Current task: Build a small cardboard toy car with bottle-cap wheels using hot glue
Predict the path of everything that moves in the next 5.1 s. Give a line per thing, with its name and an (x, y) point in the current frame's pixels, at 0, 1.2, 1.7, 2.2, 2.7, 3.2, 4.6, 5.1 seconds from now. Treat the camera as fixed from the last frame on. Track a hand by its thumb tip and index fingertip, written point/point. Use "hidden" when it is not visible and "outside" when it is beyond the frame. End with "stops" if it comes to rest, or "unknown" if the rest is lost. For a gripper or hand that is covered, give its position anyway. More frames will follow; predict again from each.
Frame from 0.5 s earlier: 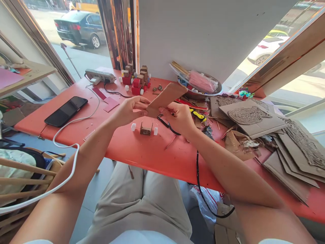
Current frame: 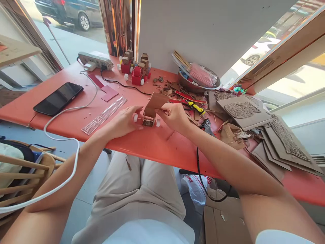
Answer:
cardboard strip with one dark red side: (155, 105) (155, 121) (156, 123) (160, 116) (156, 110) (157, 97) (165, 85) (163, 86)
cardboard car chassis with white cap wheels: (147, 121) (145, 121) (143, 119) (144, 115) (143, 115) (146, 121) stops
left hand: (141, 126)/(144, 109) (144, 124)/(145, 118) (146, 123)/(144, 119) (148, 120)/(148, 105) (148, 118)/(146, 111) (144, 121)/(141, 101) (160, 93)/(157, 92) (158, 93)/(155, 93)
right hand: (154, 110)/(159, 118) (157, 123)/(144, 113) (155, 122)/(143, 111) (149, 116)/(144, 113) (145, 110)/(143, 113) (148, 97)/(145, 100) (158, 94)/(160, 90) (159, 94)/(158, 91)

